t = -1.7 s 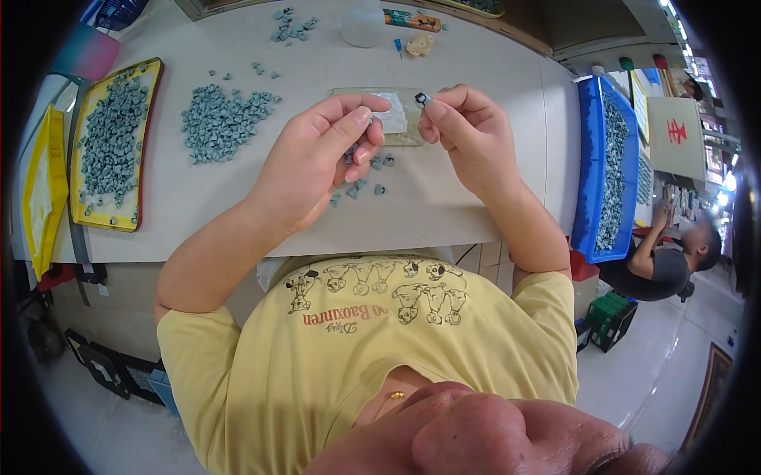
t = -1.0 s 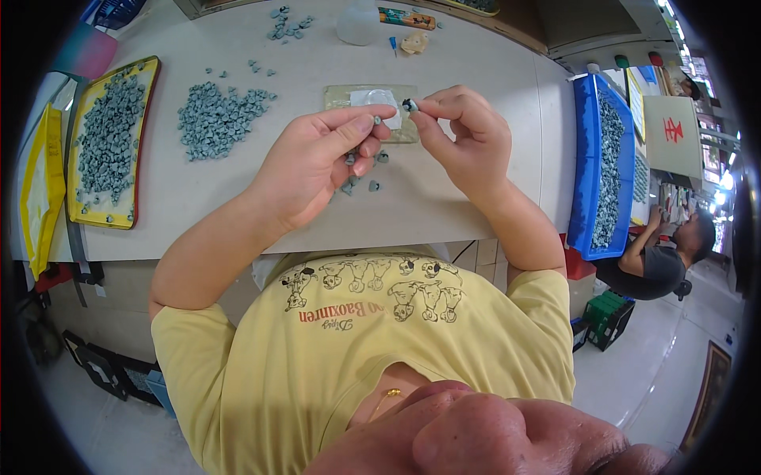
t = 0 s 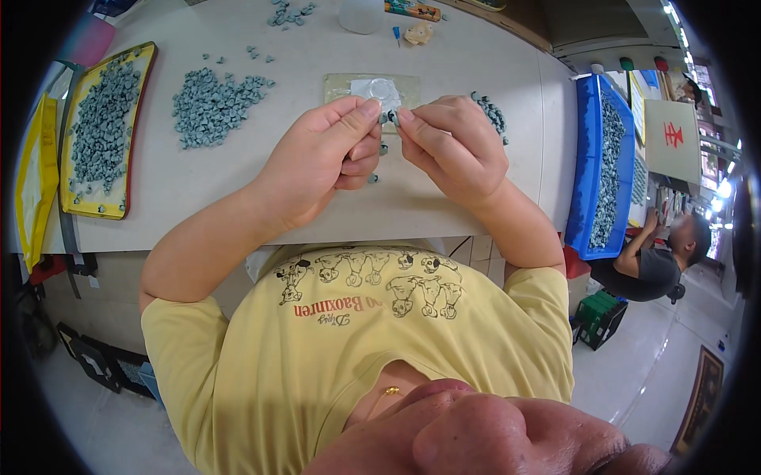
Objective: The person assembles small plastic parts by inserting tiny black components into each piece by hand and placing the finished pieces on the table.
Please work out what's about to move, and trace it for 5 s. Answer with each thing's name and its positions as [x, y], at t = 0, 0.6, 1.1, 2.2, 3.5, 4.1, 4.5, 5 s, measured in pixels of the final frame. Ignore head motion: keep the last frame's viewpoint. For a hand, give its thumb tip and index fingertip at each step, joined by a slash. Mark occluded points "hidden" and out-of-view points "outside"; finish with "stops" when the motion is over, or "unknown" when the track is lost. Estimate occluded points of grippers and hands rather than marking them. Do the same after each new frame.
small grey-blue plastic shell with black insert: hidden hidden hidden [454, 87] [396, 92] [388, 89] [395, 88] [388, 96]
handful of small grey-blue plastic parts: [340, 136] [334, 118] [336, 132] [339, 108] hidden hidden [317, 98] hidden
left hand: [375, 104]/[367, 134] [362, 107]/[365, 125] [369, 127]/[362, 124] [355, 115]/[363, 115] [347, 89]/[368, 91] [351, 79]/[366, 82] [350, 86]/[361, 87] [354, 95]/[360, 119]
right hand: [405, 128]/[407, 122] [387, 122]/[386, 104] [392, 121]/[386, 104] [455, 96]/[451, 81] [418, 107]/[408, 93] [413, 110]/[401, 92] [410, 98]/[405, 93] [396, 109]/[398, 105]

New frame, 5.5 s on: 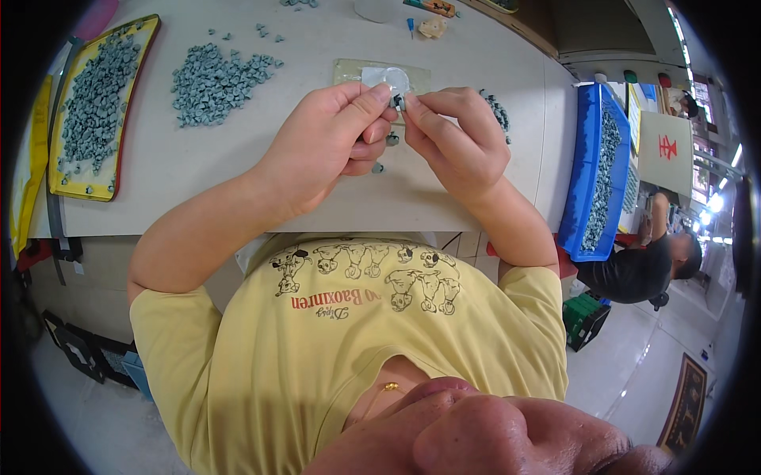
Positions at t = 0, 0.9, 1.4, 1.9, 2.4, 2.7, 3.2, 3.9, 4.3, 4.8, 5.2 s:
small grey-blue plastic shell with black insert: [398, 102] [407, 102] [409, 138] hidden hidden hidden hidden hidden hidden hidden hidden
small grey-blue plastic shell with black insert: hidden hidden hidden hidden [401, 107] [400, 98] [415, 81] [416, 75] [407, 82] [401, 101] [394, 103]
left hand: [385, 86]/[389, 120] [394, 105]/[395, 120] [403, 132]/[394, 150] [379, 96]/[389, 100] [392, 104]/[402, 122] [389, 92]/[399, 112] [365, 85]/[385, 84] [370, 86]/[376, 77] [373, 89]/[378, 97] [376, 93]/[373, 117] [378, 92]/[362, 125]
right hand: [412, 113]/[412, 103] [416, 110]/[412, 93] [463, 90]/[454, 76] [477, 94]/[478, 81] [409, 114]/[409, 97] [413, 106]/[408, 90] [427, 94]/[427, 88] [423, 87]/[426, 79] [413, 94]/[417, 88] [407, 108]/[413, 103] [405, 112]/[404, 109]

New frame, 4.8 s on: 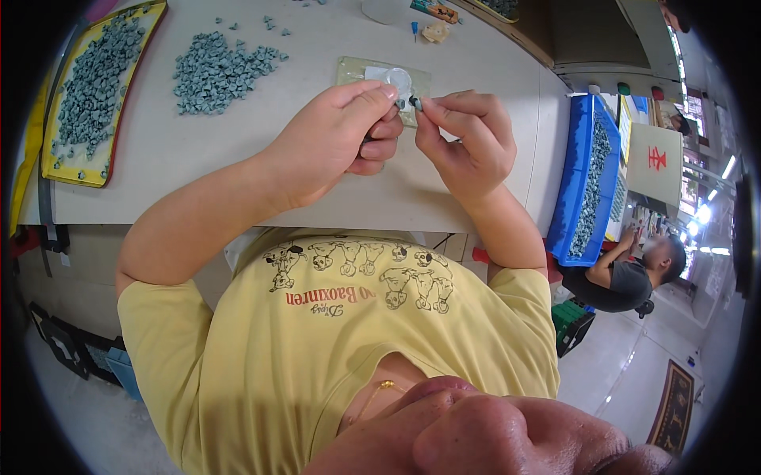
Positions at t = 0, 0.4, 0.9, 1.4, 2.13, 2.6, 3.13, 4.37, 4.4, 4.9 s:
small grey-blue plastic shell with black insert: [415, 103] [408, 105] [410, 109] [407, 97] [405, 136] hidden hidden hidden hidden hidden
left hand: [393, 94]/[389, 116] [395, 93]/[378, 123] [398, 94]/[399, 129] [394, 102]/[389, 131] [392, 130]/[374, 153] [382, 119]/[392, 124] [393, 108]/[402, 131] [370, 89]/[381, 86] [372, 90]/[382, 85] [375, 84]/[380, 104]
right hand: [420, 110]/[428, 105] [417, 115]/[419, 111] [407, 115]/[416, 115] [413, 104]/[413, 90] [476, 80]/[473, 70] [481, 101]/[482, 86] [405, 115]/[412, 100] [426, 89]/[430, 85] [425, 88]/[431, 83] [421, 93]/[422, 87]

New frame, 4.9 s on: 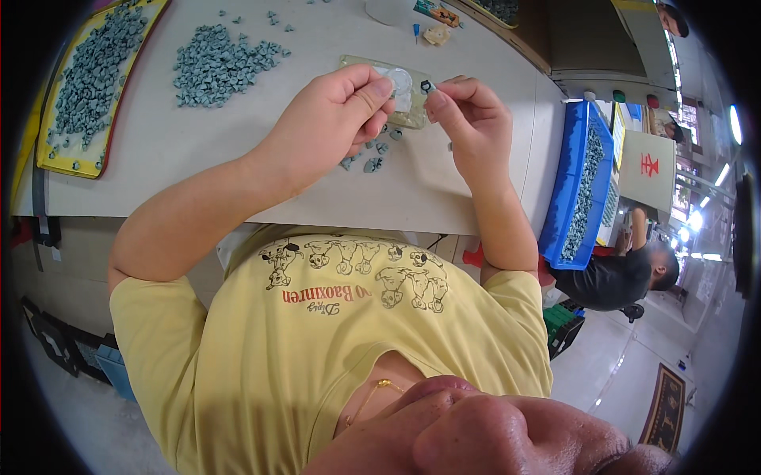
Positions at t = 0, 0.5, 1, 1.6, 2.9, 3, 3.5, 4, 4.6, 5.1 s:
small grey-blue plastic shell with black insert: [427, 87] [414, 103] [408, 106] [420, 105] [424, 104] [425, 105] [428, 116] [426, 116] [430, 109] [432, 107]
left hand: [388, 88]/[392, 109] [393, 96]/[402, 119] [396, 100]/[401, 122] [409, 102]/[411, 124] [413, 97]/[413, 128] [413, 100]/[414, 129] [419, 115]/[415, 138] [418, 116]/[413, 137] [421, 109]/[416, 129] [427, 111]/[420, 128]
right hand: [431, 99]/[432, 94] [422, 110]/[427, 105] [419, 116]/[420, 111] [425, 115]/[428, 104] [433, 113]/[433, 100] [433, 113]/[435, 101] [431, 122]/[438, 115] [431, 122]/[439, 119] [434, 116]/[436, 104] [433, 118]/[438, 103]

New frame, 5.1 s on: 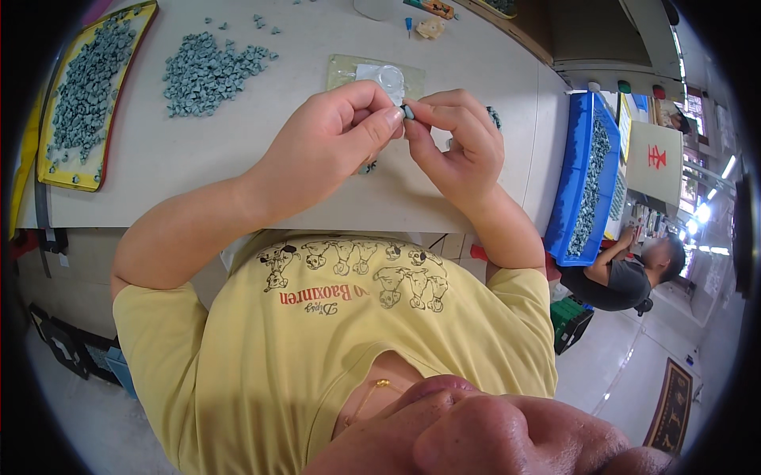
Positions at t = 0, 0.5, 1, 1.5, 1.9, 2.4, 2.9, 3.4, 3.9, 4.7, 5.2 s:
small grey-blue plastic shell with black insert: [407, 113] [405, 109] [410, 107] [408, 102] [406, 104] [453, 119] [454, 131] [441, 128] [453, 129] [435, 123] [445, 124]
left hand: [399, 119]/[393, 137] [397, 116]/[392, 135] [401, 113]/[397, 131] [399, 118]/[389, 116] [399, 121]/[391, 121] [454, 132]/[446, 134] [456, 140]/[444, 142] [446, 135]/[437, 140] [455, 137]/[445, 141] [442, 132]/[433, 136] [444, 132]/[436, 134]
right hand: [411, 123]/[413, 107] [411, 121]/[411, 104] [415, 119]/[416, 102] [414, 114]/[415, 97] [429, 119]/[426, 101] [556, 264]/[580, 253] [558, 296]/[580, 286] [574, 356]/[594, 351] [563, 360]/[586, 356] [581, 378]/[602, 379] [579, 360]/[602, 363]

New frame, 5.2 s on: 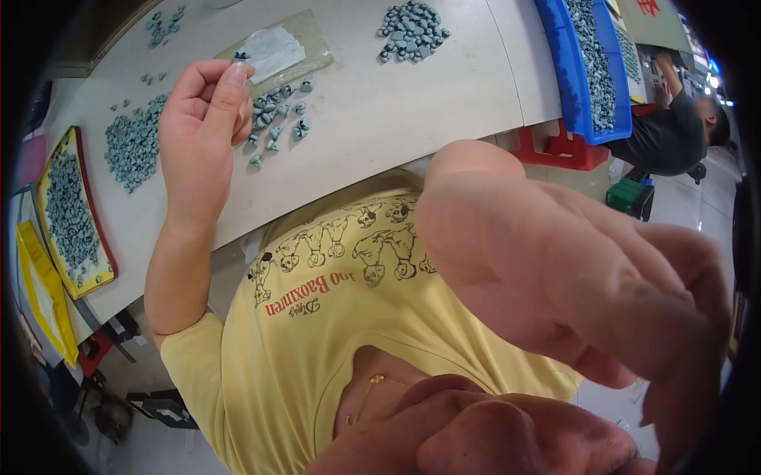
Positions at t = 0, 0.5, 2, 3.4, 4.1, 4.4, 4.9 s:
small grey-blue plastic shell with black insert: [241, 56] hidden [212, 70] [132, 126] [112, 158] [110, 161] [101, 157]
right hand: [629, 381]/[660, 417] [620, 376]/[643, 420] [388, 324]/[167, 377] unknown

